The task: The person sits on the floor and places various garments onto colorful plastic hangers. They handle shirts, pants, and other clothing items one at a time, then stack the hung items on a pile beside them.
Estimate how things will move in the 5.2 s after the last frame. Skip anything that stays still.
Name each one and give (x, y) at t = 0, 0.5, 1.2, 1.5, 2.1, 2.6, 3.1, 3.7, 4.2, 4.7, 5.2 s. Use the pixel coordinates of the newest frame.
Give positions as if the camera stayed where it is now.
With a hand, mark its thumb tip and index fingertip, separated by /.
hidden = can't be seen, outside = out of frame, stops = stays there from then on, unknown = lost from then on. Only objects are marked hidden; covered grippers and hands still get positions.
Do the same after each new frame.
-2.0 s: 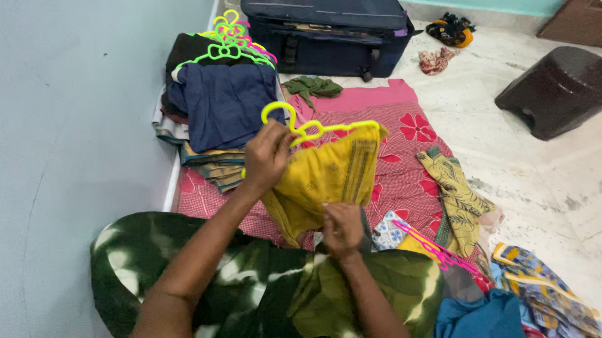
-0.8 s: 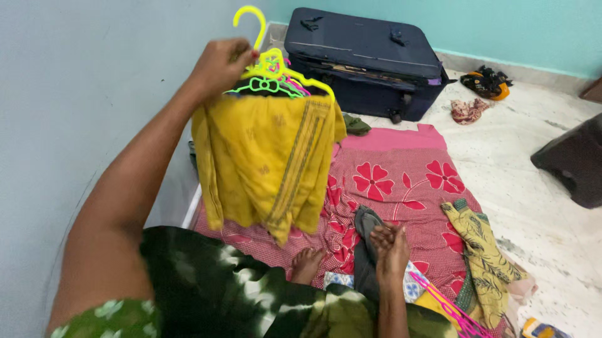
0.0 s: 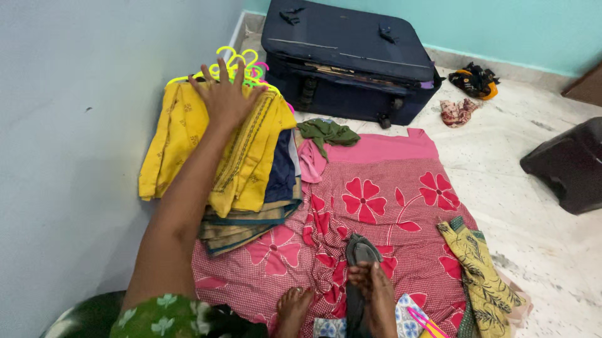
mustard patterned garment on yellow hanger: (216, 143) (217, 164) stops
pink plastic hanger: (425, 323) (425, 323) (425, 323) outside (443, 334) (400, 217) (319, 190) (285, 188) (214, 141) (239, 149) (241, 163)
plain yellow blouse: (433, 331) (433, 331) (433, 331) (433, 331) (433, 331) (433, 331) (433, 331) outside outside (535, 315) (336, 265)
blue and white patterned cloth: (406, 317) (406, 317) (406, 317) (406, 317) (406, 317) (406, 317) (406, 317) (406, 317) outside (495, 230) (303, 220)
dark gray cloth: (359, 272) (359, 272) (359, 272) (359, 272) (359, 272) (359, 272) (359, 272) (359, 272) (359, 272) (359, 272) outside
left hand: (258, 92)/(235, 69) (262, 124)/(249, 96) (205, 285)/(208, 251) (240, 319)/(248, 284) outside/(389, 333) (403, 332)/(412, 283) (316, 266)/(311, 259) (274, 323)/(280, 308) (164, 215)/(196, 205) (197, 234)/(219, 231) (195, 243)/(209, 246)
right hand: (378, 265)/(361, 266) (375, 270)/(370, 267) (395, 300)/(400, 297) outside outside (418, 292)/(392, 281) outside outside outside (553, 253)/outside outside

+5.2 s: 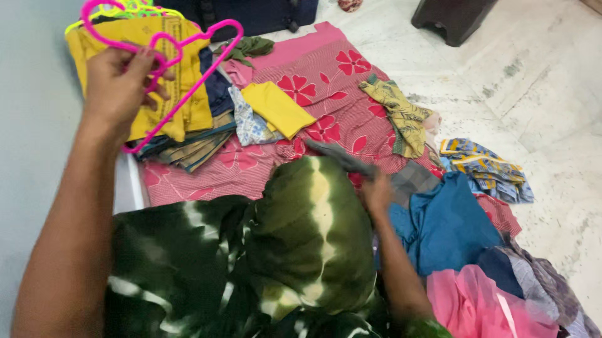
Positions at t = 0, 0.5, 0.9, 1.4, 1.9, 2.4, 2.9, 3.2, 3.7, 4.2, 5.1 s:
pink plastic hanger: (167, 61) (281, 39) (235, 41) (284, 52) (302, 59) (304, 74) (376, 72) (378, 65) (362, 78) (343, 76) (322, 107)
plain yellow blouse: (277, 108) (277, 108) (277, 108) (286, 115) (324, 110) (320, 109) (313, 114) (370, 130) (351, 119) (337, 105) (323, 123)
dark gray cloth: (343, 158) (438, 183) stops
left hand: (150, 52)/(163, 64) (268, 26)/(263, 32) (249, 28)/(233, 21) (282, 51)/(282, 50) (311, 83)/(294, 69) (305, 85)/(295, 66) (375, 76)/(374, 56) (376, 57)/(366, 73) (359, 74)/(352, 84) (347, 74)/(336, 87) (315, 96)/(310, 97)
right hand: (370, 176)/(379, 167) (521, 246)/(561, 253) (409, 101)/(430, 78) (286, 127)/(288, 120) (346, 84)/(341, 89) (347, 80)/(345, 77) (307, 129)/(325, 106) (362, 117)/(341, 107) (349, 104)/(352, 85) (332, 105)/(337, 88) (384, 85)/(372, 80)

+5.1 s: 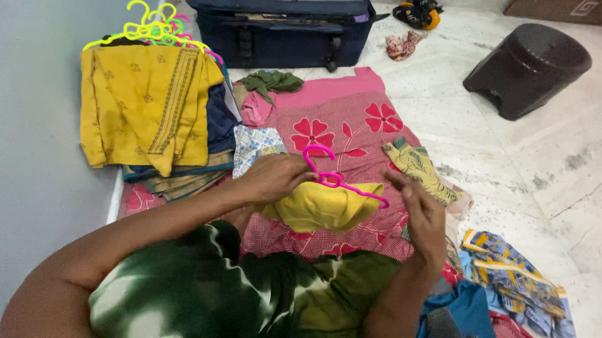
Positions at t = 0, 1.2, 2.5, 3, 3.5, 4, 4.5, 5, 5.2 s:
pink plastic hanger: (327, 180) (322, 172) (146, 51) stops
plain yellow blouse: (320, 207) (301, 202) (137, 113) stops
blue and white patterned cloth: (257, 146) (257, 146) (257, 146) (257, 146) (272, 159) (280, 157) (477, 260) hidden hidden
left hand: (314, 180)/(310, 176) (305, 170)/(303, 163) (166, 63)/(142, 30) (216, 76)/(205, 57) (255, 157)/(259, 150) (269, 175)/(280, 161) (352, 252)/(371, 233) (371, 275)/(364, 265) (375, 233)/(374, 224)
right hand: (401, 191)/(388, 174) (345, 220)/(337, 176) (247, 136)/(262, 118) (289, 178)/(293, 171) (296, 190)/(302, 182) (295, 195)/(306, 189) (477, 284)/(504, 272) outside (440, 289)/(452, 254)

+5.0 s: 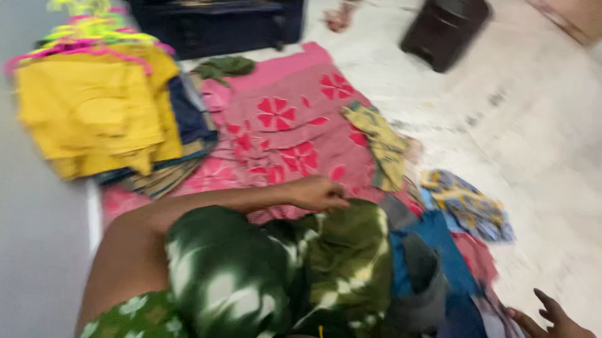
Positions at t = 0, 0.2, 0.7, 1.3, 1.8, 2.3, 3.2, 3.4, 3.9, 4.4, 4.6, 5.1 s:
mustard patterned garment on yellow hanger: (165, 103) (165, 103) (165, 103) (165, 103) (165, 103) (165, 103) (132, 67) (236, 112) (283, 186) (289, 158) (321, 155) (321, 155)
pink plastic hanger: (83, 49) (83, 49) (77, 47) (134, 58) (316, 76) (299, 125) (299, 125) (299, 125) hidden hidden hidden hidden
plain yellow blouse: (87, 113) (87, 113) (105, 111) (141, 94) (308, 147) (301, 162) (297, 167) (297, 167) hidden hidden hidden hidden
navy garment on green hanger: (188, 113) (188, 113) (188, 113) (188, 113) (188, 113) (188, 113) (188, 113) (188, 113) (188, 113) (188, 113) (188, 113) (149, 107)
left hand: (344, 208)/(338, 204) (341, 173)/(340, 168) (69, 59)/(32, 35) (121, 57)/(102, 46) (293, 91)/(277, 84) (144, 54)/(124, 32) (129, 48)/(127, 43) (222, 103)/(222, 94) (256, 132)/(251, 121) (281, 101)/(274, 81) (245, 85)/(243, 66) (108, 73)/(90, 70)
right hand: (507, 309)/(524, 281) (404, 212)/(408, 183) (255, 179)/(253, 176) (254, 162)/(264, 133) (327, 146)/(337, 136) (320, 155)/(335, 146) (277, 144)/(293, 114) (265, 132)/(284, 97) (314, 166)/(323, 152) (319, 148)/(338, 141) (320, 153)/(336, 147) (324, 146)/(325, 147)

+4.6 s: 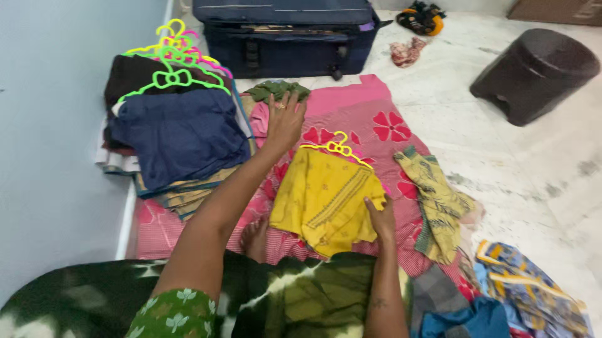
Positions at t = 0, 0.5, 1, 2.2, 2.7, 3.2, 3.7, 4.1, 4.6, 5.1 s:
navy garment on green hanger: (181, 133) (199, 125) (254, 155) (321, 203) stops
black garment on green hanger: (136, 75) (136, 75) (136, 75) (136, 75) (153, 109) (176, 182) (238, 249) (246, 248) (251, 243) (266, 246)
left hand: (300, 117)/(302, 98) (171, 87)/(156, 82) (241, 121)/(231, 117) (236, 85)/(232, 70) (178, 76)/(177, 73) (213, 164)/(215, 153) (223, 231)/(230, 209) (234, 221)/(231, 194) (224, 220)/(223, 205) (227, 219)/(229, 211)
right hand: (366, 200)/(385, 195) (372, 194)/(373, 194) (333, 211)/(386, 183) (380, 198)/(388, 193) (369, 195)/(371, 193) (274, 203)/(295, 174) (292, 222)/(295, 201) (295, 216)/(305, 193) (306, 235)/(314, 198) (307, 234)/(321, 208)

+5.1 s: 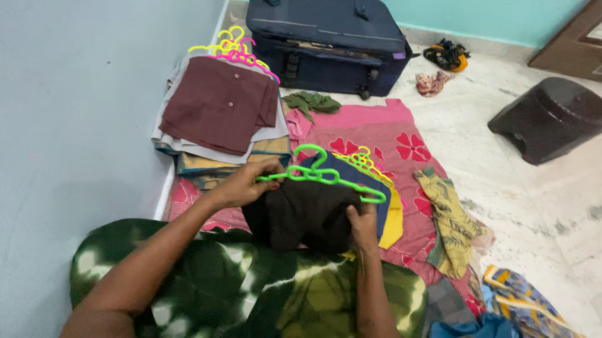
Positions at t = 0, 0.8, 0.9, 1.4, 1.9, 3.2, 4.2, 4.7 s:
black garment on green hanger: (306, 214) (343, 194) (343, 194) (343, 194) (343, 194) (343, 194) hidden hidden
maroon shirt on pink hanger: (221, 105) (221, 105) (221, 105) (221, 105) (223, 91) (292, 208) (335, 203) (333, 199)
left hand: (279, 184)/(281, 178) (275, 89)/(277, 75) (244, 70)/(242, 57) (229, 63)/(224, 46) (213, 41)/(211, 40) (265, 164)/(268, 160) (342, 183)/(339, 156) (299, 123)/(300, 111)
right hand: (341, 208)/(353, 187) (384, 183)/(406, 178) (379, 180)/(396, 174) (375, 177)/(387, 170) (372, 175)/(375, 171) (335, 203)/(336, 194) (349, 193)/(379, 174) (337, 194)/(354, 172)

